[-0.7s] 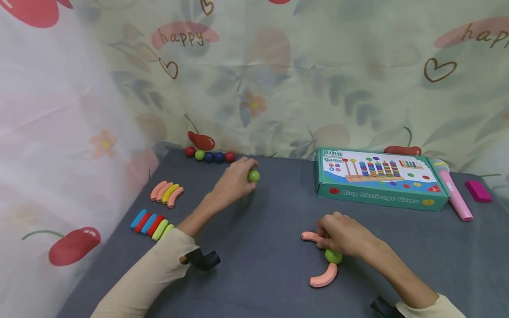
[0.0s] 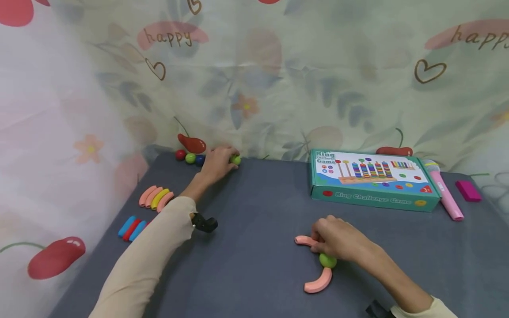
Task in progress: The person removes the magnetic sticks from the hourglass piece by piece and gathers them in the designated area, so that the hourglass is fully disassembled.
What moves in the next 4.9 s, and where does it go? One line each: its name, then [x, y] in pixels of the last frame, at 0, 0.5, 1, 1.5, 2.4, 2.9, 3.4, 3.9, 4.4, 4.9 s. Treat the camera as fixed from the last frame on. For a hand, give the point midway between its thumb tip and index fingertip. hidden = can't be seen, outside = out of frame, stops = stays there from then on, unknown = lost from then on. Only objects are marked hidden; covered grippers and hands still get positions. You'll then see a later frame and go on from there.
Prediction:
curved pink magnetic stick: [307, 240] [307, 240] [306, 241] [303, 248] [271, 234] [190, 199] [173, 200] [170, 202] stops
green magnetic ball: [328, 260] [328, 260] [328, 260] [323, 254] [321, 255] [320, 256] [319, 255] [319, 255] [316, 250] [316, 251]
curved pink magnetic stick: [320, 284] [320, 284] [320, 284] [320, 284] [332, 287] [333, 288] [331, 286] [335, 286] [305, 278] [298, 269]
left hand: [240, 161] [239, 159] [294, 231] [297, 247] [268, 234] [191, 204] [173, 202] [188, 205] [284, 259] [289, 262]
right hand: [310, 247] [311, 246] [305, 237] [317, 256] [321, 258] [320, 259] [320, 258] [317, 257] [309, 250] [307, 250]

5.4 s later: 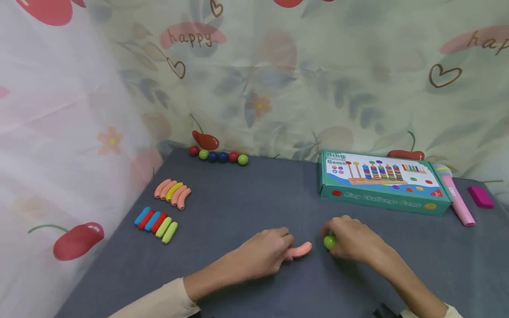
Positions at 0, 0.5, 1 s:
green magnetic ball: [329, 241] [280, 180] [256, 164]
curved pink magnetic stick: [300, 251] [217, 204] [195, 209]
left hand: [290, 250] [221, 206] [199, 207]
right hand: [322, 242] [275, 181] [256, 163]

